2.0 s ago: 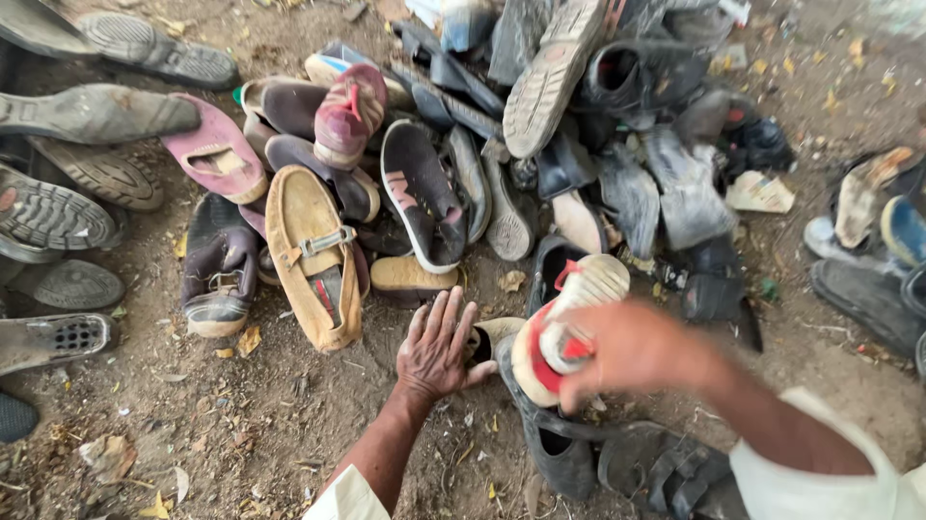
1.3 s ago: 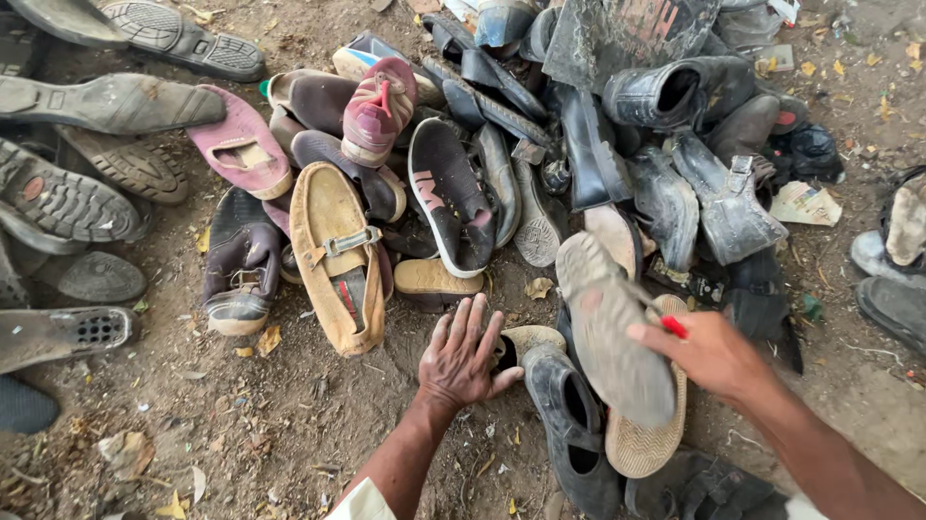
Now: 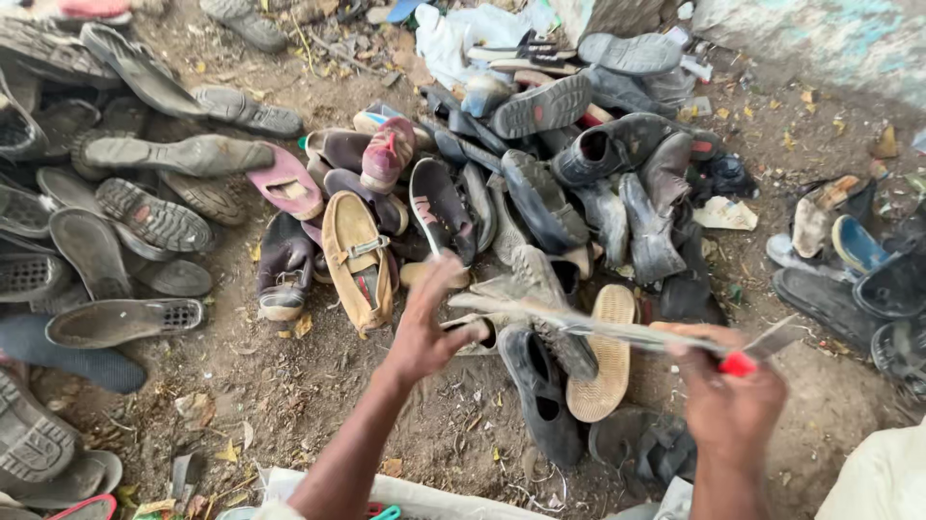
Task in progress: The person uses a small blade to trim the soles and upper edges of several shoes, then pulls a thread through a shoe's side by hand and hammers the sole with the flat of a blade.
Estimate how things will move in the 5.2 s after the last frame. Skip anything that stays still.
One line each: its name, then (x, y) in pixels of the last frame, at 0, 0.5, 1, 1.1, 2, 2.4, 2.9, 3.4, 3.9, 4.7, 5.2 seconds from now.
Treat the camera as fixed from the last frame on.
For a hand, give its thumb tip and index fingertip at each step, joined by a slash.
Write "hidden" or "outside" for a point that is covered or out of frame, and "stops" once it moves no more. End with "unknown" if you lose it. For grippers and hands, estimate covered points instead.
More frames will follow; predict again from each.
red-handled knife: (755, 351) (719, 300) (689, 295) (678, 301) (557, 323) (660, 296) (538, 316) (475, 431) (459, 429) (447, 394) (440, 388)
dusty grey lace-up shoe: (553, 312) (553, 312) (553, 312) (553, 312) (377, 389) (426, 392) (432, 396) (434, 385) (445, 376) (450, 363) (444, 371)
flat dark rubber sheet: (579, 321) (584, 419) hidden hidden hidden hidden hidden hidden hidden hidden hidden
black shoe with long strap: (540, 393) (540, 393) (540, 393) (540, 393) (527, 376) (609, 239) (598, 231) stops
left hand: (485, 332)/(453, 270) (497, 395)/(500, 388) (509, 175)/(495, 130) (553, 223)/(538, 173) (349, 379)/(346, 361) (414, 387)/(401, 381) (413, 412)/(395, 385) (432, 405)/(415, 389) (436, 390)/(431, 382) (442, 396)/(431, 391) (439, 402)/(429, 400)
right hand: (678, 349)/(685, 337) (674, 307)/(679, 301) (641, 301)/(642, 303) (640, 299)/(641, 301) (536, 333)/(553, 328) (622, 291)/(624, 279) (546, 334)/(547, 344) (491, 445)/(490, 441) (476, 453)/(480, 444) (461, 413)/(470, 413) (448, 399)/(458, 398)

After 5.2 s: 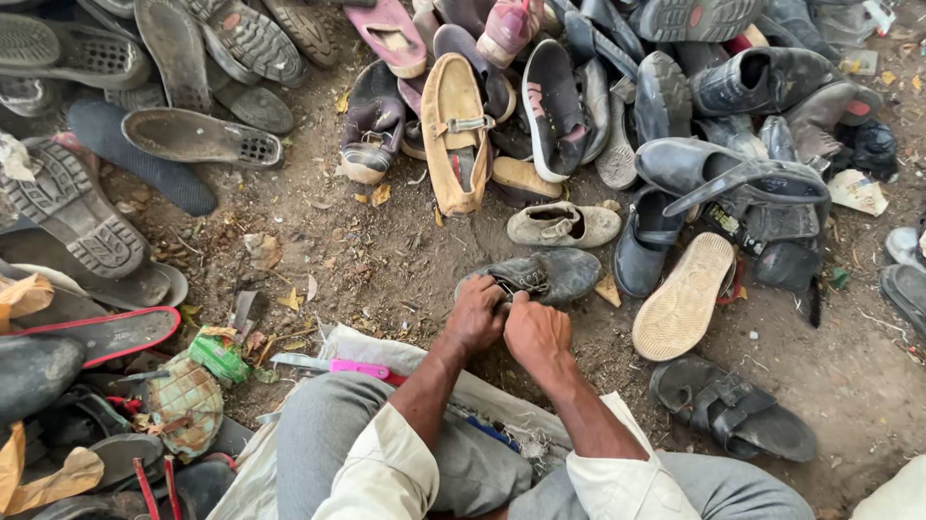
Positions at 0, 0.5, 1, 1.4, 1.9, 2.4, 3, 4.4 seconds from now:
red-handled knife: (511, 295) (512, 293) (516, 307) (522, 325) (512, 308) hidden hidden hidden
dusty grey lace-up shoe: (531, 279) (530, 278) (534, 284) (535, 275) (531, 272) (534, 272) (541, 277) (510, 274)
left hand: (506, 307)/(497, 304) (506, 308)/(504, 303) (509, 308)/(502, 308) (511, 301)/(505, 298) (510, 300)/(505, 296) (511, 296)/(505, 292) (532, 313)/(524, 310) (548, 336)/(538, 327)
right hand: (518, 307)/(526, 308) (520, 319)/(526, 319) (522, 325)/(524, 328) (523, 338)/(527, 347) (513, 321)/(511, 331) (498, 332)/(494, 335) (520, 356)/(518, 357) (546, 352)/(542, 353)

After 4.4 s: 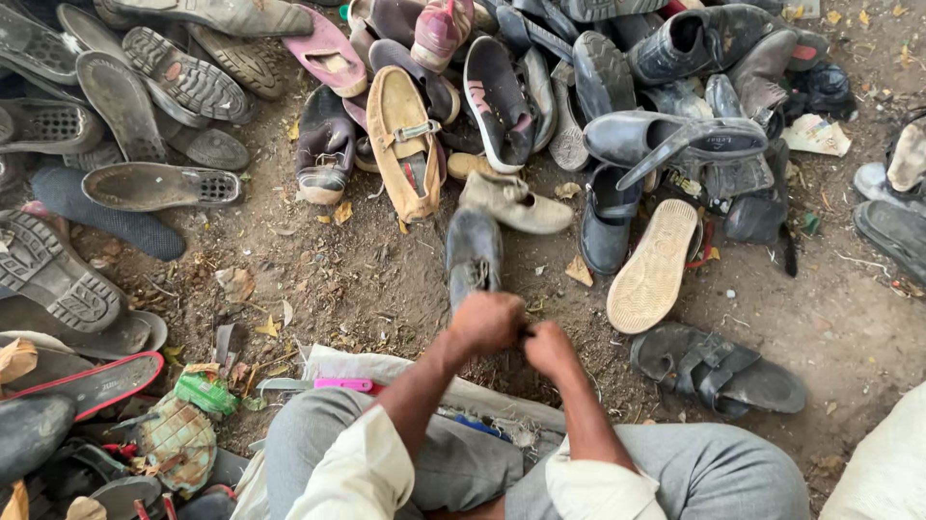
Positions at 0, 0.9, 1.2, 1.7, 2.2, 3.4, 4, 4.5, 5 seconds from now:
red-handled knife: hidden (506, 347) (506, 350) (491, 359) (504, 357) (524, 332) (498, 353) (508, 341) (503, 312)
dusty grey lace-up shoe: (475, 267) (480, 258) (484, 263) (477, 264) (473, 264) (458, 289) (457, 289) (455, 294) (461, 299)
left hand: (520, 323)/(509, 316) (530, 297)/(516, 296) (531, 296)/(512, 299) (521, 281)/(508, 281) (500, 340)/(500, 314) (526, 281)/(514, 283) (511, 257)/(505, 259) (523, 253)/(506, 251) (505, 300)/(494, 284)
right hand: (525, 340)/(522, 341) (508, 355)/(510, 360) (501, 350)/(502, 360) (489, 363)/(489, 372) (495, 354)/(498, 359) (522, 342)/(521, 349) (501, 359)/(499, 368) (508, 338)/(504, 347) (500, 316)/(505, 323)

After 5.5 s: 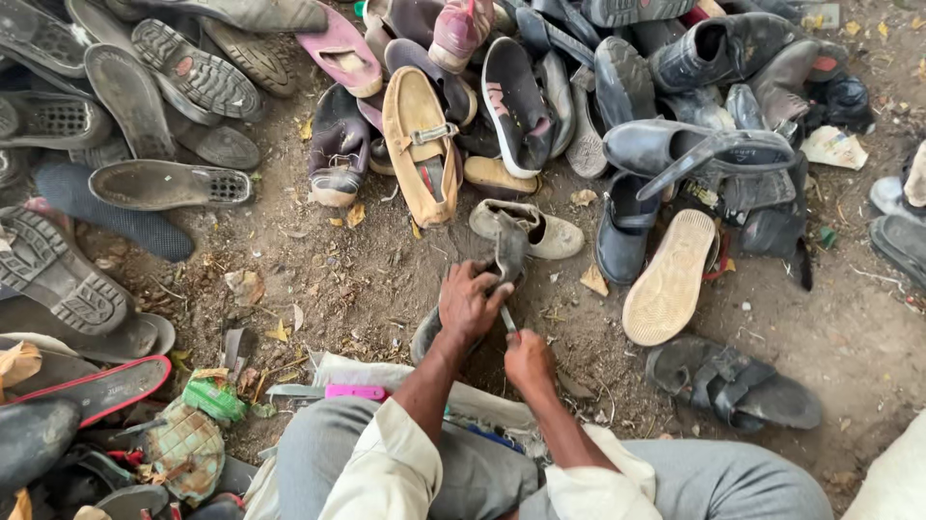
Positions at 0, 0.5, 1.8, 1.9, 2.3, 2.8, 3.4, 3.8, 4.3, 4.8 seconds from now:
red-handled knife: (508, 322) (505, 315) (491, 340) (495, 338) (504, 347) (507, 339) (483, 372) (476, 381) (514, 338) (509, 335)
dusty grey lace-up shoe: (466, 300) (463, 297) (455, 289) (457, 285) (471, 288) (480, 277) (477, 277) (477, 274) (442, 301) (445, 295)
left hand: (508, 285)/(495, 276) (502, 280)/(493, 274) (481, 258)/(475, 262) (487, 259)/(473, 261) (505, 297)/(486, 263) (511, 281)/(491, 258) (512, 280)/(492, 258) (508, 274)/(490, 255) (454, 265)/(408, 274) (506, 310)/(492, 305)
right hand: (511, 330)/(513, 338) (504, 322)/(507, 328) (494, 347)/(500, 360) (499, 339)/(507, 353) (508, 346)/(514, 355) (512, 346)/(509, 361) (489, 382)/(483, 398) (483, 391)/(471, 401) (520, 342)/(520, 353) (510, 338)/(521, 356)

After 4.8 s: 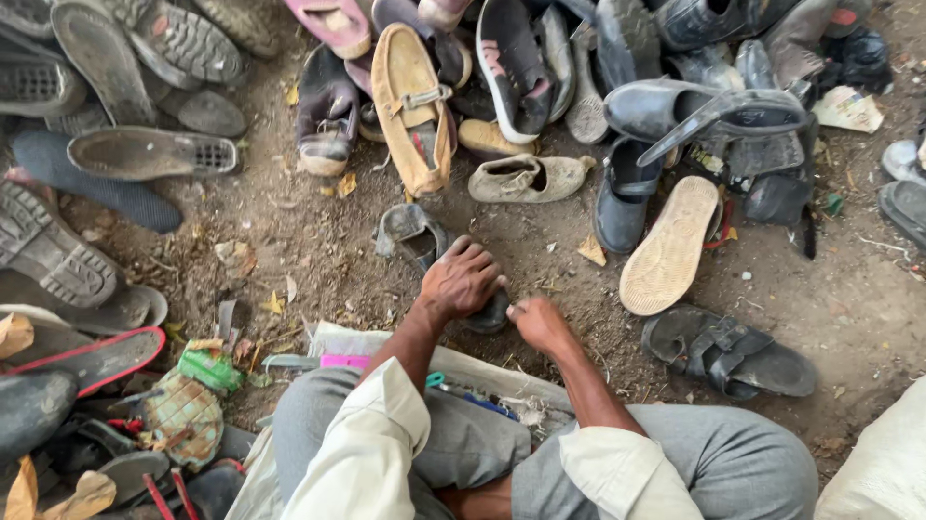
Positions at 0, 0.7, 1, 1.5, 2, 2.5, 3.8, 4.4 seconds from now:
red-handled knife: (509, 309) (504, 338) (518, 303) (505, 318) (507, 289) (519, 271) (483, 326) (478, 331)
dusty grey lace-up shoe: (444, 267) (444, 260) (431, 263) (439, 261) (441, 266) (464, 282) (462, 287) (467, 280)
left hand: (505, 282)/(492, 277) (504, 260)/(490, 262) (507, 261)/(483, 246) (513, 268)/(487, 253) (495, 219)/(471, 227) (511, 250)/(506, 223) (501, 230)/(491, 227) (499, 228)/(490, 226)
right hand: (510, 312)/(521, 329) (509, 358)/(509, 365) (517, 312)/(522, 320) (505, 326)/(510, 340) (509, 308)/(505, 315) (522, 277)/(526, 286) (486, 334)/(489, 348) (482, 339)/(484, 351)

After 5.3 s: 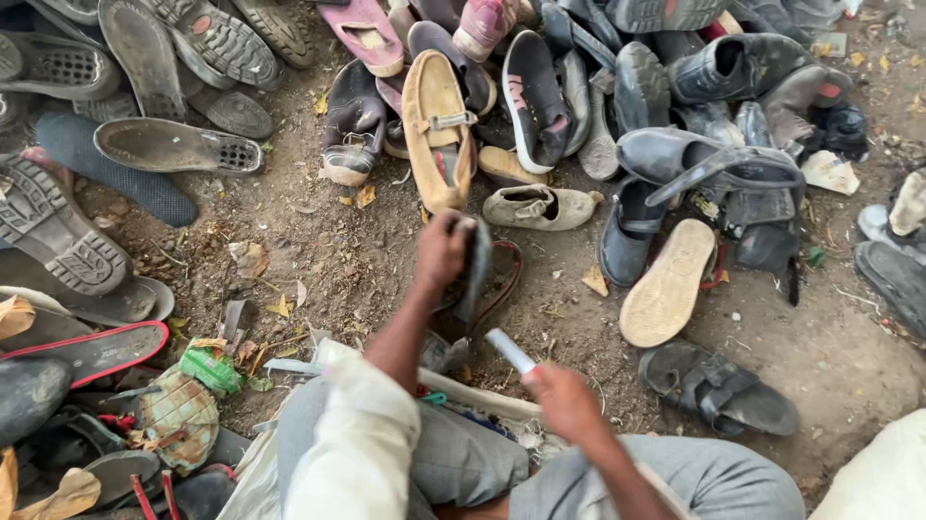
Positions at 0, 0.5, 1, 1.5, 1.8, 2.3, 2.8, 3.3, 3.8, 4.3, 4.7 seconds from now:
red-handled knife: (515, 357) (520, 308) (512, 313) (494, 308) (521, 278) (514, 280) (632, 302) (520, 321) (511, 343) (501, 364) hidden
dusty grey lace-up shoe: (466, 293) (416, 302) (450, 301) (448, 301) (375, 281) hidden hidden hidden hidden hidden hidden
dark shoe sole with grid heel: (495, 286) (495, 286) (495, 286) (495, 286) (495, 286) (495, 286) (511, 304) hidden hidden hidden hidden
black shoe with long strap: (709, 160) (709, 160) (709, 160) (709, 160) (709, 160) (709, 160) (709, 160) (709, 160) (709, 160) (720, 178) (671, 213)
small black strap shoe: (631, 231) (631, 231) (631, 231) (631, 231) (631, 231) (631, 231) (631, 231) (631, 231) (652, 205) (559, 253) (523, 273)
left hand: (472, 220)/(467, 220) (401, 232)/(390, 228) (461, 244)/(450, 232) (484, 260)/(463, 232) (362, 226)/(347, 222) (422, 347)/(390, 324) (481, 334)/(461, 289) (290, 128)/(281, 107) (646, 239)/(660, 209) (571, 276)/(567, 268) (531, 308)/(508, 288)
right hand: (529, 371)/(534, 383) (530, 321)/(529, 331) (520, 325)/(515, 338) (507, 326)/(502, 327) (528, 304)/(521, 307) (522, 303)/(515, 308) (637, 333)/(632, 323) (542, 338)/(543, 337) (524, 361)/(525, 362) (532, 368)/(532, 369) (572, 340)/(577, 335)

